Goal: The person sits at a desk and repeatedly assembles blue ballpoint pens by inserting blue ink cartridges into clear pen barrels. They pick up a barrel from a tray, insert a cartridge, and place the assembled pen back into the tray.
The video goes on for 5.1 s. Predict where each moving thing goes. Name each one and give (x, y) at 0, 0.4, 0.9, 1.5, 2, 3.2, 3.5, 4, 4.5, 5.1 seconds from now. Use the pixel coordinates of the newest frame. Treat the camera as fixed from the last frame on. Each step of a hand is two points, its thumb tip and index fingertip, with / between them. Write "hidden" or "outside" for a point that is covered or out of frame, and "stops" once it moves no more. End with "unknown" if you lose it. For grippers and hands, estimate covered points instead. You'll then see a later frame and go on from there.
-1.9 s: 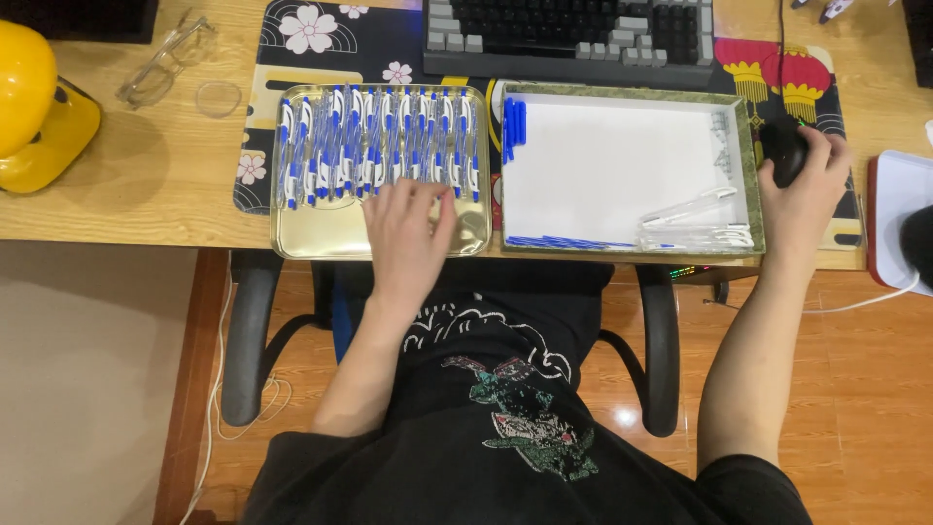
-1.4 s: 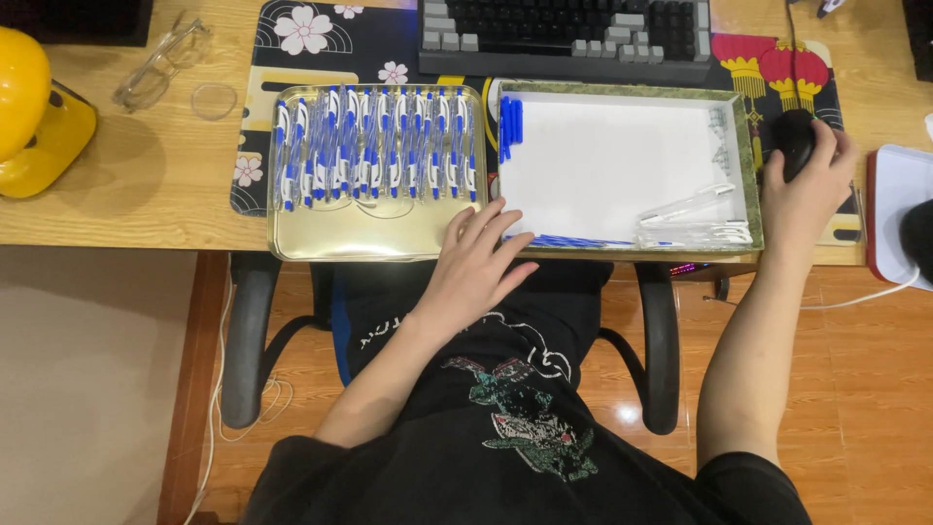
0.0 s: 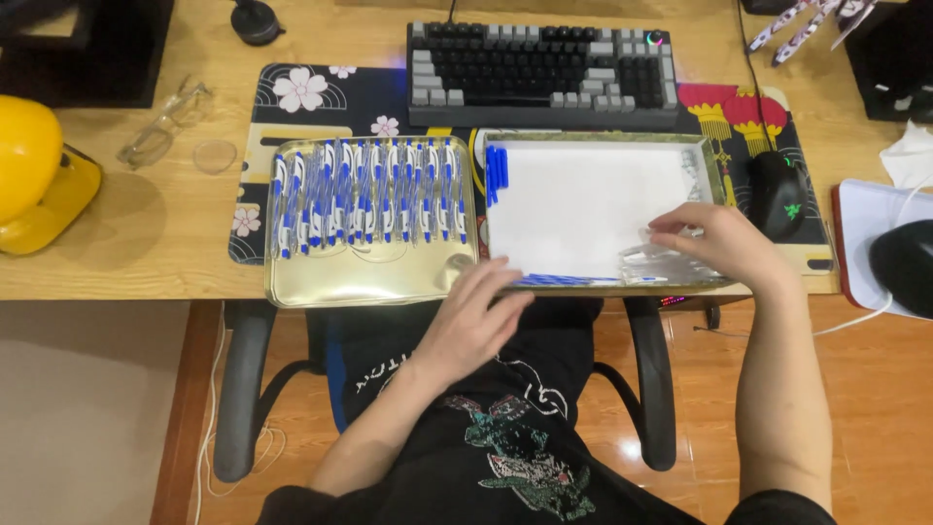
clear pen barrel with white clip: (662, 248) (662, 248) (662, 248) (660, 236) (630, 226) (559, 360) (545, 390) (504, 370) (507, 372) (502, 323)
small metal spring: hidden hidden hidden hidden hidden hidden hidden hidden (670, 183) (620, 223)
left hand: (525, 315)/(529, 297) (503, 311)/(494, 308) (478, 246)/(473, 241) (465, 285)/(468, 278) (488, 315)/(498, 308) (541, 359)/(535, 355) (547, 385)/(550, 375) (524, 366)/(515, 359) (523, 369)/(517, 362) (519, 332)/(533, 315)
right hand: (655, 239)/(652, 230) (664, 184)/(668, 163) (653, 185)/(662, 160) (663, 239)/(661, 234) (632, 236)/(637, 231) (639, 204)/(668, 179) (630, 222)/(647, 196) (669, 195)/(659, 173) (672, 198)/(675, 206) (623, 232)/(628, 222)

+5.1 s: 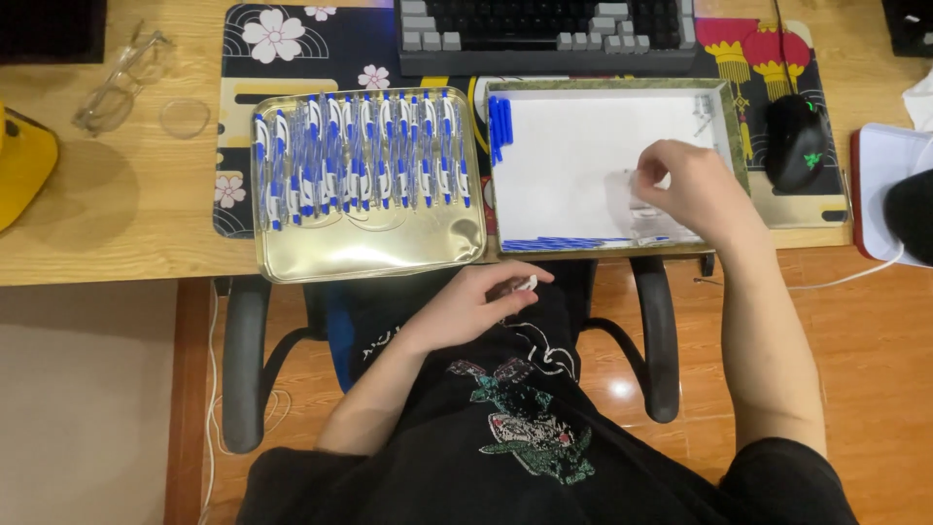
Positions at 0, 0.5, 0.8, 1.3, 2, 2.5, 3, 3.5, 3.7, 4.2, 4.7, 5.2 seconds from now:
clear pen barrel with white clip: (513, 289) (523, 296) (519, 291) (515, 288) (515, 286) (495, 272) (486, 270) (490, 275) (487, 275) (489, 275) stops
thin blue ink cartridge: hidden hidden hidden hidden (553, 238) (571, 243) (561, 252) (585, 228) (585, 235) (579, 243) hidden hidden
small metal spring: (634, 175) (549, 284) (549, 282) hidden hidden hidden hidden hidden hidden hidden hidden hidden
left hand: (533, 298)/(547, 279) (540, 294)/(549, 280) (541, 294)/(545, 275) (539, 291)/(542, 275) (536, 288)/(541, 272) (519, 273)/(525, 256) (513, 265)/(515, 254) (520, 266)/(526, 261) (518, 265)/(521, 260) (517, 266)/(523, 258) (522, 267)/(512, 254) (523, 269)/(515, 258)
right hand: (637, 185)/(642, 174) (560, 291)/(552, 284) (563, 287)/(554, 281) (568, 258)/(558, 237) (552, 241)/(553, 235) (574, 247)/(567, 242) (564, 262)/(553, 256) (580, 240)/(581, 225) (585, 241)/(578, 232) (574, 255)/(566, 246) (548, 171)/(524, 140) (544, 157)/(525, 142)

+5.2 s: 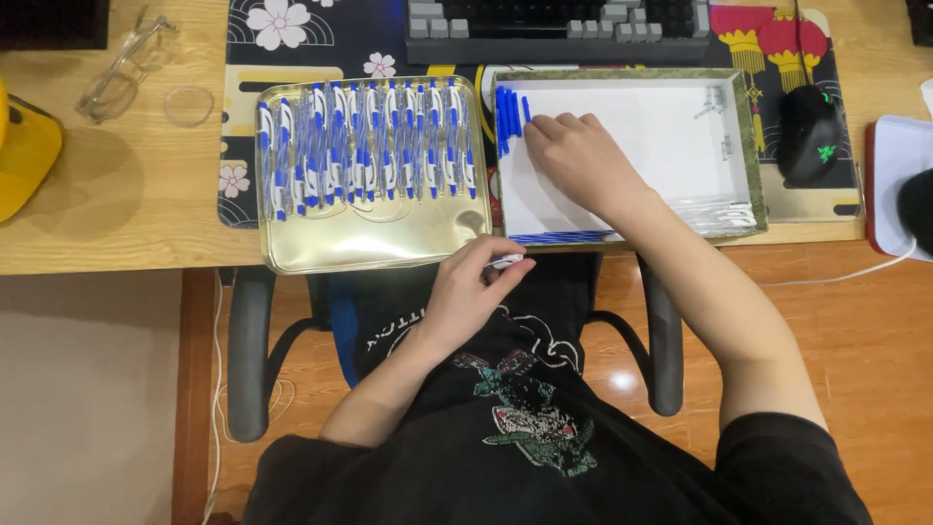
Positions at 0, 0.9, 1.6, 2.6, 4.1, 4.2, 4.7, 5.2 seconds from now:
clear pen barrel with white clip: (499, 265) (495, 258) (497, 259) (498, 272) (475, 271) (482, 280) stops
short blue pen plunger: (526, 112) (566, 188) (559, 238) (553, 257) (468, 236) hidden hidden hidden
left hand: (529, 264)/(521, 253) (523, 255)/(526, 243) (522, 256)/(527, 242) (525, 267)/(527, 256) (469, 231)/(477, 281) (482, 237)/(480, 287) (479, 239)/(474, 282) (481, 238)/(478, 278)
right hand: (551, 151)/(533, 135) (572, 192)/(552, 178) (552, 250)/(536, 241) (544, 267)/(516, 247) (815, 118)/(839, 100) (812, 122)/(841, 101) (788, 135)/(829, 99) (782, 137)/(822, 96)

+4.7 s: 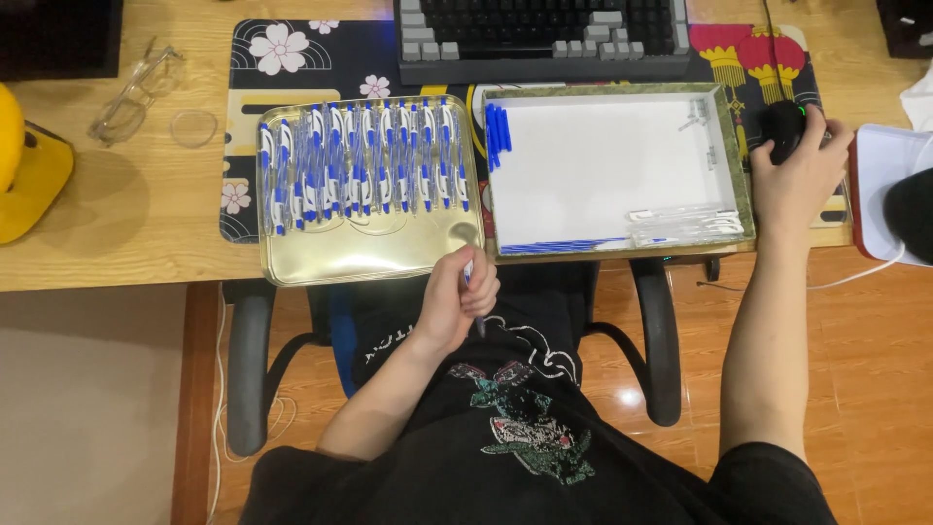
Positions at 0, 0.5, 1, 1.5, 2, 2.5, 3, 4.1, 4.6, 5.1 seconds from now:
black computer mouse: (784, 134) (776, 135) (757, 145) (756, 145) (782, 133) (785, 133) (785, 133) (773, 133) stops
clear pen barrel with white clip: (472, 292) (475, 293) (473, 293) (476, 289) (475, 301) (479, 287) (477, 297) (514, 298) (524, 271) (364, 150)
short blue pen plunger: hidden hidden hidden hidden (450, 260) (463, 238) hidden (508, 251) (553, 237) (377, 110)
left hand: (474, 249)/(470, 291) (476, 248)/(473, 287) (460, 244)/(468, 286) (461, 240)/(463, 285) (454, 240)/(457, 289) (462, 236)/(472, 274) (469, 246)/(464, 289) (523, 280)/(548, 261) (515, 273)/(522, 295) (368, 177)/(366, 148)
right hand: (772, 145)/(809, 110) (767, 147)/(802, 108) (752, 158)/(768, 122) (749, 163)/(768, 124) (768, 146)/(799, 112) (770, 145)/(798, 114) (770, 145)/(800, 114) (763, 147)/(792, 112) (761, 153)/(789, 119) (760, 151)/(786, 118)

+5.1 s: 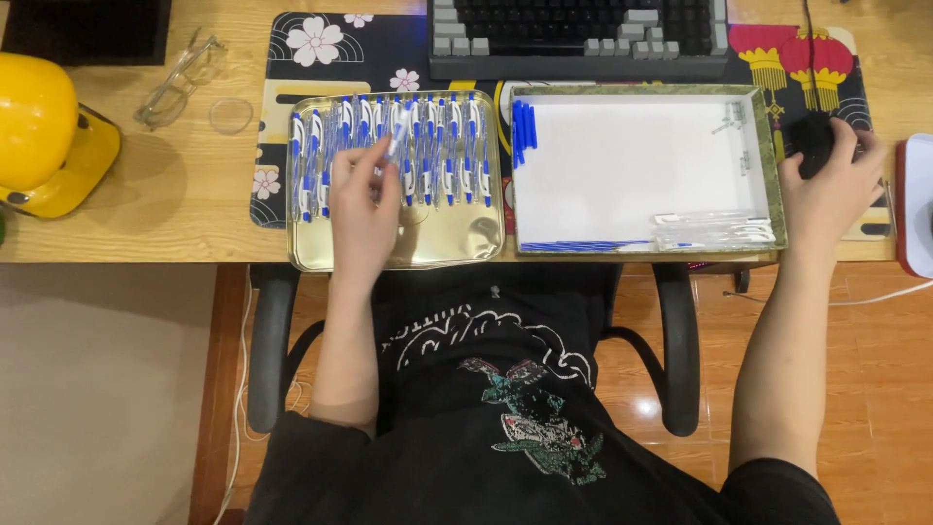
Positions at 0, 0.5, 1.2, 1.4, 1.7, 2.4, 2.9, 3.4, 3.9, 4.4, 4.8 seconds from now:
black computer mouse: (813, 144) (813, 146) (795, 132) (789, 133) (790, 131) (788, 137) (792, 134) (803, 149) stops
left hand: (396, 170)/(395, 141) (380, 152)/(384, 125) (410, 163)/(399, 142) (427, 184)/(416, 160) (494, 248)/(499, 228) (502, 250)/(508, 235) stops
right hand: (800, 160)/(831, 126) (801, 162)/(833, 127) (785, 146)/(818, 105) (783, 145)/(813, 106) (783, 144)/(811, 107) (782, 144)/(807, 109) (783, 146)/(810, 109) (697, 199)/(700, 181) (686, 181)/(687, 169) (714, 166)/(717, 176) (726, 177)/(731, 196)

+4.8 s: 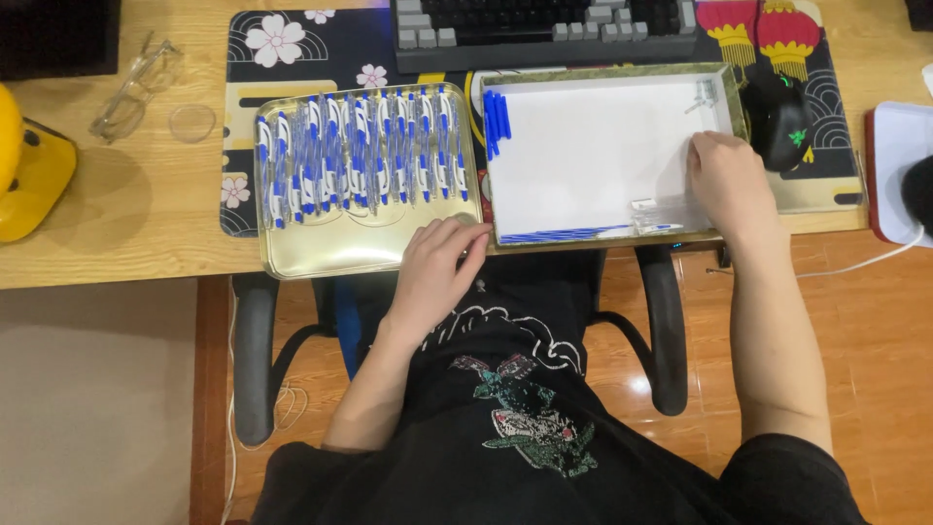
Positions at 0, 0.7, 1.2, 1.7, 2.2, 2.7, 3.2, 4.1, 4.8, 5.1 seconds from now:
small metal spring: hidden (702, 135) (609, 176) (689, 129) (617, 162) (521, 252) hidden hidden hidden hidden
left hand: (485, 241)/(492, 230) (487, 240)/(492, 227) (491, 237)/(500, 225) (492, 241)/(503, 230) (500, 246)/(510, 233) (520, 262)/(520, 245) (535, 279)/(537, 272) (508, 138)/(514, 117) (433, 202)/(435, 186) (458, 214)/(457, 199)
right hand: (704, 152)/(709, 171) (707, 140)/(699, 135) (619, 181)/(599, 166) (699, 139)/(683, 126) (625, 174)/(616, 155) (531, 256)/(517, 244) (546, 291)/(534, 284) (543, 188)/(535, 186) (528, 184)/(520, 184) (477, 195)/(469, 196)

